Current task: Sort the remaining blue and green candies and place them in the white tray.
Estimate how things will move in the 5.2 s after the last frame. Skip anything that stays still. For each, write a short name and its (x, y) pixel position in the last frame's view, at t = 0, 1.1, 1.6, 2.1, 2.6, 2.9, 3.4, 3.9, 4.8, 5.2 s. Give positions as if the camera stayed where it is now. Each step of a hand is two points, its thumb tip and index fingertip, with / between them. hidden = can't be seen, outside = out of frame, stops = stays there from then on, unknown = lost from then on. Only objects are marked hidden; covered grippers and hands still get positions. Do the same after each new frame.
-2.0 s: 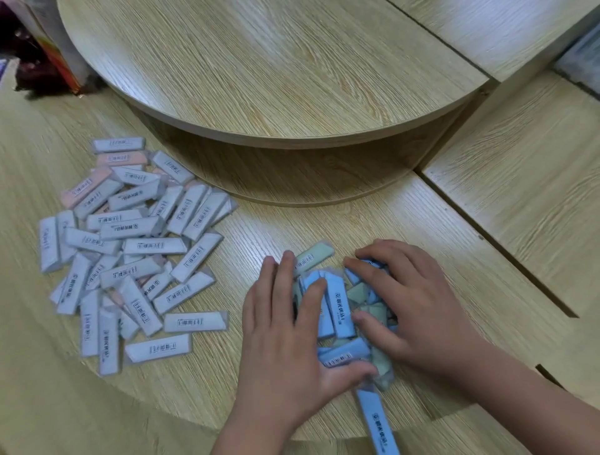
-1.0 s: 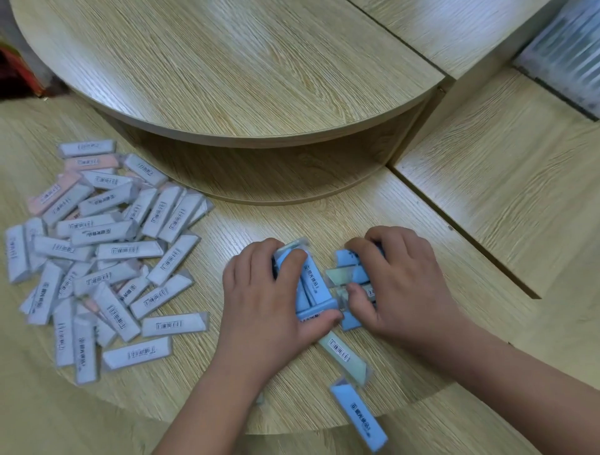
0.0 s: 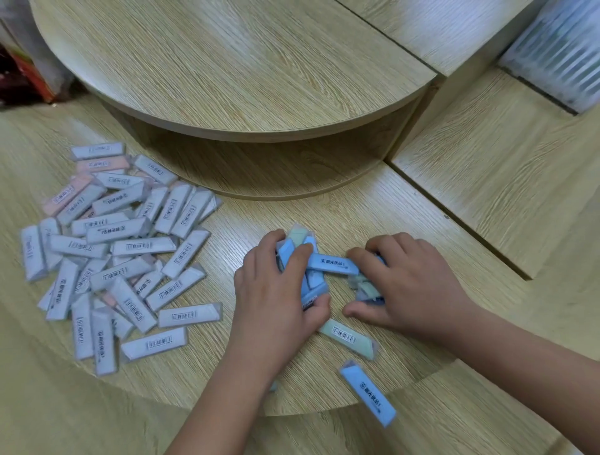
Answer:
bunch of blue and green candies: (300, 269) (240, 285) (244, 305) (261, 280) (278, 282) (273, 293) (308, 427) (328, 425) (344, 446) outside
bunch of green and blue candies: (366, 280) (406, 306) (343, 317) (347, 300) (307, 229) (310, 242) (316, 271) (380, 319) (388, 332) (398, 337)
blue wrapped candy: (367, 394) (367, 394) (367, 394) (367, 394) (367, 394) (367, 394) (367, 394) (367, 394) (377, 446) outside
left hand: (325, 294)/(305, 248) (254, 299)/(243, 269) (311, 339)/(244, 293) (305, 298)/(259, 265) (301, 307)/(275, 272) (301, 325)/(274, 285) (315, 432)/(319, 400) (350, 453)/(339, 410) outside/(351, 426) outside
right hand: (342, 305)/(355, 253) (372, 320)/(393, 290) (314, 354)/(333, 285) (341, 313)/(340, 283) (294, 246)/(308, 223) (304, 259)/(320, 230) (321, 292)/(330, 264) (381, 336)/(391, 309) (388, 354)/(393, 318) (385, 358)/(393, 326)

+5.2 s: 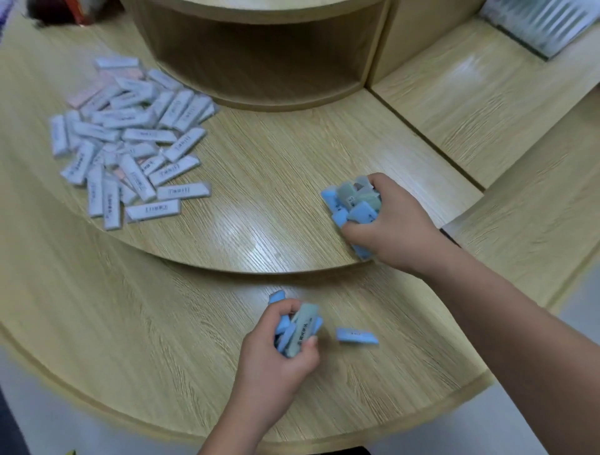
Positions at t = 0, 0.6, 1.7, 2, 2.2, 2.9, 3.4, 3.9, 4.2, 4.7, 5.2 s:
bunch of blue and green candies: (294, 327) (398, 347) (437, 322) (515, 258) outside outside outside (487, 60) (477, 61) (497, 53) hidden
bunch of green and blue candies: (353, 206) (358, 213) (529, 277) (595, 281) outside outside outside (501, 38) (503, 31) (526, 23) hidden
blue wrapped candy: (357, 336) (427, 365) hidden hidden hidden hidden hidden hidden hidden hidden hidden
left hand: (314, 342)/(306, 308) (424, 355)/(405, 331) (471, 342)/(446, 303) (560, 283)/(544, 235) outside outside outside (496, 58)/(482, 45) (493, 55)/(458, 50) (503, 62)/(474, 47) (482, 100)/(451, 103)
right hand: (341, 223)/(351, 198) (347, 233)/(355, 201) (505, 285)/(512, 254) (569, 292)/(564, 253) outside outside outside (511, 47)/(491, 25) (504, 44)/outside (534, 47)/outside (548, 64)/(497, 44)

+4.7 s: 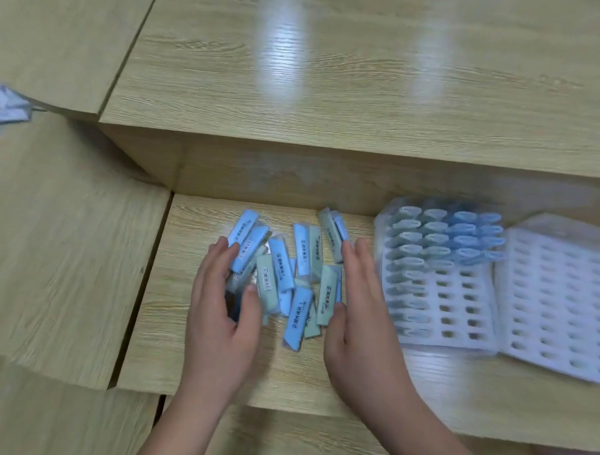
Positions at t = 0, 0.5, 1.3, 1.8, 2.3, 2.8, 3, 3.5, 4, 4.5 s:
blue wrapped candy: hidden (238, 320) (296, 304) (496, 294) (495, 274) (494, 266) (494, 265) (489, 272) (475, 273) (476, 273)
blue wrapped candy: hidden hidden (397, 350) (583, 285) (553, 275) (526, 266) (524, 266) (502, 273) (497, 272) (502, 270)
left hand: (249, 286)/(235, 243) (234, 302)/(210, 274) (303, 316)/(304, 298) (492, 300)/(511, 296) (489, 273)/(498, 260) (480, 271)/(485, 268) (481, 271)/(486, 263) (479, 272)/(474, 271) (453, 278)/(461, 277) (443, 303)/(437, 272)
right hand: (336, 305)/(346, 237) (351, 340)/(338, 265) (374, 328)/(419, 259) (559, 257)/(592, 244) (547, 248)/(563, 233) (533, 263)/(548, 255) (539, 264)/(544, 256) (507, 276)/(506, 273) (508, 273)/(504, 268) (504, 289)/(497, 274)

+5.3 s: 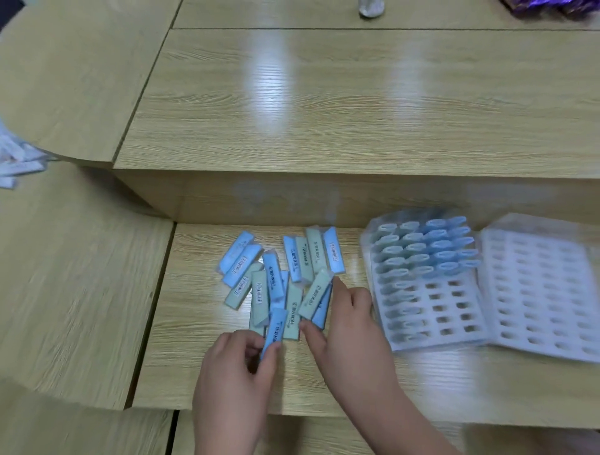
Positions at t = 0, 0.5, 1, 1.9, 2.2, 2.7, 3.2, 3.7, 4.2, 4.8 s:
blue wrapped candy: (275, 333) (288, 313) (476, 281) (445, 272) (451, 269) (451, 276) (451, 276) (451, 276) (451, 276) hidden
blue wrapped candy: (322, 306) (329, 311) (534, 287) (472, 269) (464, 269) (472, 273) (472, 273) (472, 273) (472, 273) hidden
green wrapped candy: (292, 311) (292, 311) (292, 311) (292, 311) (292, 311) (292, 311) (292, 311) (304, 302) (315, 302) (455, 299)
green wrapped candy: (315, 294) (315, 294) (315, 294) (315, 294) (315, 294) (315, 294) (315, 294) (326, 318) (362, 341) (453, 274)
left hand: (280, 346)/(269, 354) (278, 339)/(278, 330) (466, 293)/(456, 272) (425, 299)/(446, 269) (451, 281)/(449, 276) (420, 287)/(413, 268) (307, 325)/(287, 316) (310, 307)/(302, 291) (315, 308)/(327, 295) (465, 305)/(464, 290)
right hand: (299, 320)/(329, 276) (336, 319)/(338, 315) (568, 299)/(553, 279) (516, 283)/(481, 257) (493, 283)/(470, 261) (471, 284)/(464, 280) (308, 318)/(336, 272) (322, 311)/(322, 293) (358, 330)/(357, 312) (469, 272)/(464, 258)

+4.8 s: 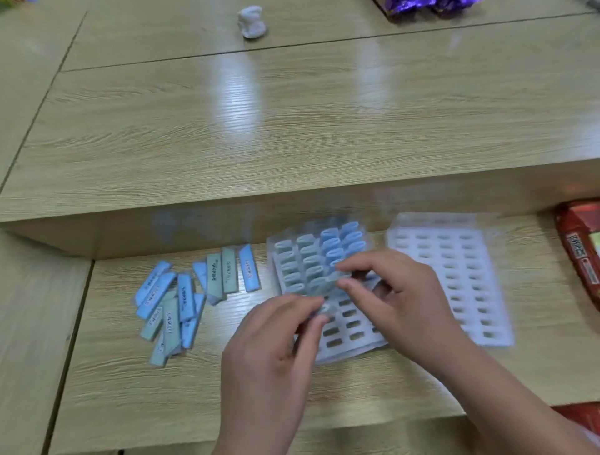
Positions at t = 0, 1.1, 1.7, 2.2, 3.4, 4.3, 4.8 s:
green wrapped candy: (328, 283) (329, 292) (314, 289) (314, 289) hidden hidden hidden
green wrapped candy: (172, 326) (172, 326) (172, 326) (169, 324) (293, 293) (326, 314) (324, 311)
green wrapped candy: (229, 269) (229, 269) (229, 269) (229, 269) (377, 293) (343, 320) (337, 335)
left hand: (327, 316)/(327, 301) (325, 313)/(325, 303) (285, 323)/(283, 310) (177, 331)/(156, 322) (290, 302)/(292, 287) (321, 321)/(327, 302) (319, 335)/(334, 305)
right hand: (339, 281)/(335, 267) (344, 287)/(332, 284) (336, 304)/(317, 291) (204, 301)/(219, 275) (390, 308)/(401, 281) (365, 321)/(351, 305) (356, 339)/(336, 323)

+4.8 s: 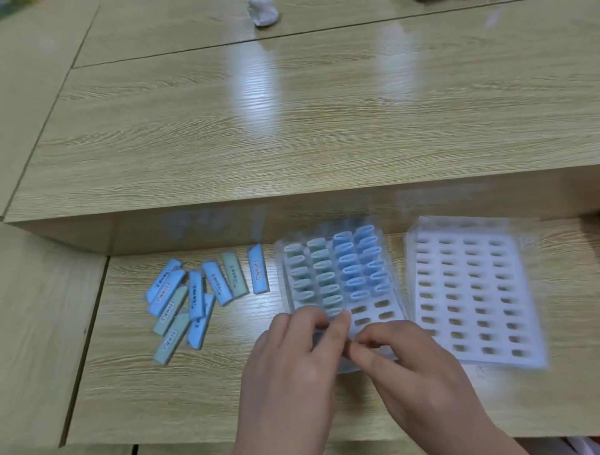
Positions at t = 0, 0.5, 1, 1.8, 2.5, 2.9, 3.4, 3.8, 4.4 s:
blue wrapped candy: (196, 295) (196, 295) (193, 282) (184, 292) (357, 306) (360, 297) (361, 301) stops
blue wrapped candy: (217, 282) (217, 282) (210, 272) (232, 314) (395, 298) (385, 295) (384, 301) (383, 300) (380, 299)
blue wrapped candy: (200, 323) (200, 323) (200, 323) (200, 323) (200, 323) (200, 323) (200, 323) (200, 323) (201, 311)
blue wrapped candy: (258, 268) (258, 268) (258, 268) (258, 268) (258, 268) (258, 268) (258, 268) (258, 268) (256, 250)
left hand: (327, 348)/(345, 315) (308, 348)/(321, 329) (185, 281)/(186, 289) (185, 299)/(189, 291) (364, 320)/(366, 301) (343, 311)/(349, 304) (344, 329)/(348, 305) (325, 320)/(327, 308) (209, 310)/(190, 313)
right hand: (367, 353)/(347, 335) (347, 345)/(342, 334) (207, 271)/(208, 263) (220, 306)/(210, 287) (411, 294)/(403, 280) (400, 304)/(388, 289) (399, 305)/(395, 297) (353, 309)/(347, 301) (256, 267)/(258, 248)

